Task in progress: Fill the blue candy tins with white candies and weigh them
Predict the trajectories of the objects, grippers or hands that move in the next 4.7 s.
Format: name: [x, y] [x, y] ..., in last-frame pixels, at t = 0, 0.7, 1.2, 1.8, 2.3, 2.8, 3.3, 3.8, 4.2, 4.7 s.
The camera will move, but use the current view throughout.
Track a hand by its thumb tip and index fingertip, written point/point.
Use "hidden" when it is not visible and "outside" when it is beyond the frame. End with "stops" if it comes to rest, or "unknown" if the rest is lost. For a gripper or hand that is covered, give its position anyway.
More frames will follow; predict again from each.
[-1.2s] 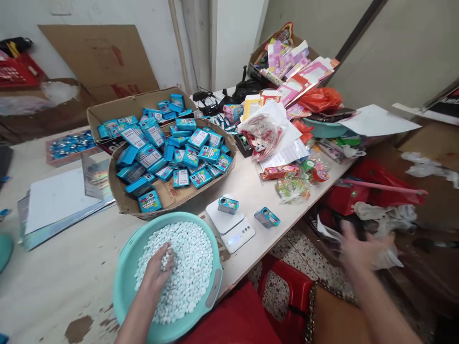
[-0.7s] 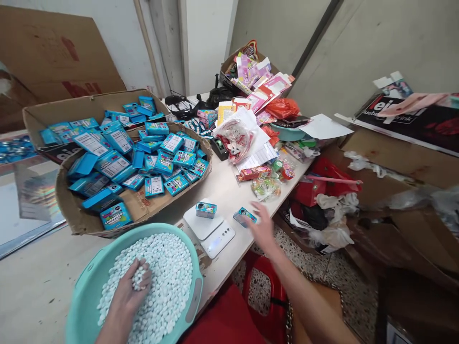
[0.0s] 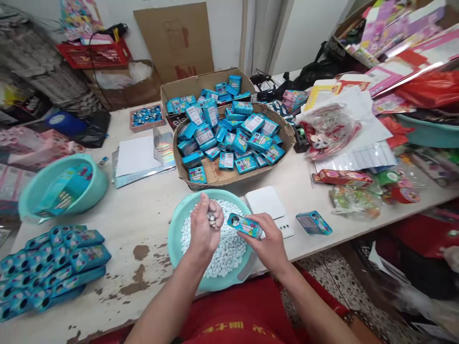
blue candy tin: [245, 226] [260, 222] [274, 196] [274, 196] [274, 196] [274, 196] [274, 196] [273, 196] [242, 218] [245, 219]
blue candy tin: [197, 175] [197, 175] [200, 177] [215, 185] [258, 268] [321, 225] [306, 188] [309, 192] stops
left hand: [207, 192]/[213, 210] [219, 220]/[214, 221] [209, 172]/[202, 165] [217, 187]/[212, 184] [228, 209]/[226, 205] [226, 221]/[224, 214] [227, 217]/[225, 213] [225, 206]/[225, 206] [215, 205]/[223, 205] [222, 203]/[228, 205]
right hand: [240, 230]/[244, 218] [256, 226]/[260, 214] [287, 195]/[298, 184] [266, 227]/[274, 208] [257, 269]/[251, 252] [314, 222]/[326, 216] [303, 191]/[311, 184] [269, 198]/[276, 193] [236, 223]/[240, 212] [239, 222]/[243, 213]

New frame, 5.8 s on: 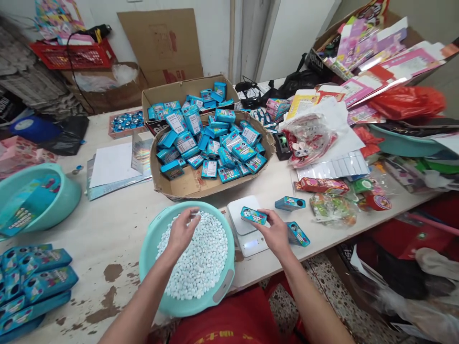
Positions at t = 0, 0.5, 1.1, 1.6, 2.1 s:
blue candy tin: [227, 158] [228, 155] [254, 252] [264, 316] [290, 277]
left hand: [203, 213]/[202, 207] [234, 157]/[228, 156] [241, 280]/[242, 257] [220, 248]/[219, 237] [237, 215]/[239, 202]
right hand: [252, 220]/[257, 212] [262, 219]/[267, 208] [242, 255]/[260, 222] [253, 313]/[261, 274] [282, 272]/[305, 261]

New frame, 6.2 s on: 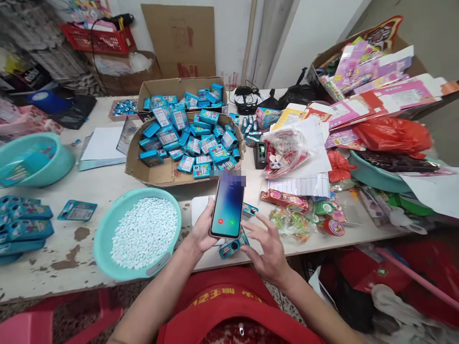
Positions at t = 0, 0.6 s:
smartphone: [228, 204] [220, 210]
left hand: [214, 198]/[240, 206] [204, 203]/[231, 207]
right hand: [245, 242]/[247, 235] [240, 227]/[250, 206]

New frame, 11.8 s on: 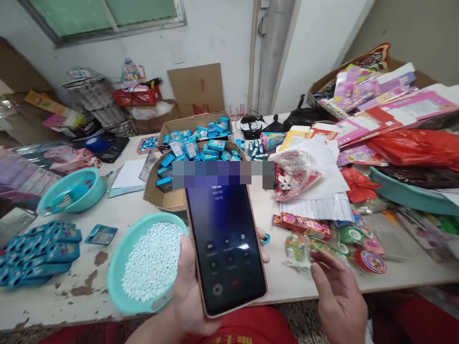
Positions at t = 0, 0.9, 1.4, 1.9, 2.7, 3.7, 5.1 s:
smartphone: [225, 243] [235, 250] [239, 253] [248, 250] [248, 252] [243, 257] [275, 244]
left hand: [187, 231]/[245, 223] [209, 231]/[260, 251] [212, 230]/[270, 252] [222, 227]/[277, 252] [225, 229]/[277, 253] [221, 232]/[267, 252] [255, 224]/[295, 242]
right hand: [312, 263]/[317, 250] outside outside [243, 342]/outside outside unknown

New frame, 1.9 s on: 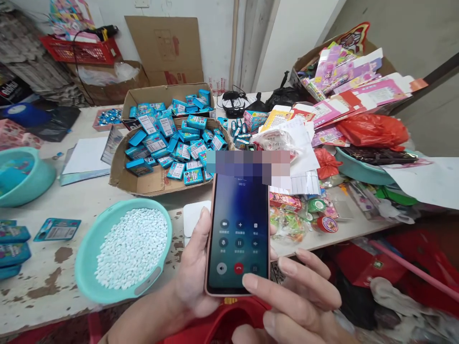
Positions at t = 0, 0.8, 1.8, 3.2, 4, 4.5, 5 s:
smartphone: [240, 229] [239, 232] [234, 237] [262, 221] [297, 201] [332, 217] [363, 210]
left hand: [210, 209]/[269, 228] [213, 211]/[268, 229] [209, 214]/[258, 229] [243, 203]/[281, 217] [282, 186]/[310, 196] [319, 189]/[363, 210] [339, 184]/[390, 206]
right hand: [237, 318]/[269, 321] [240, 329]/[271, 326] unknown

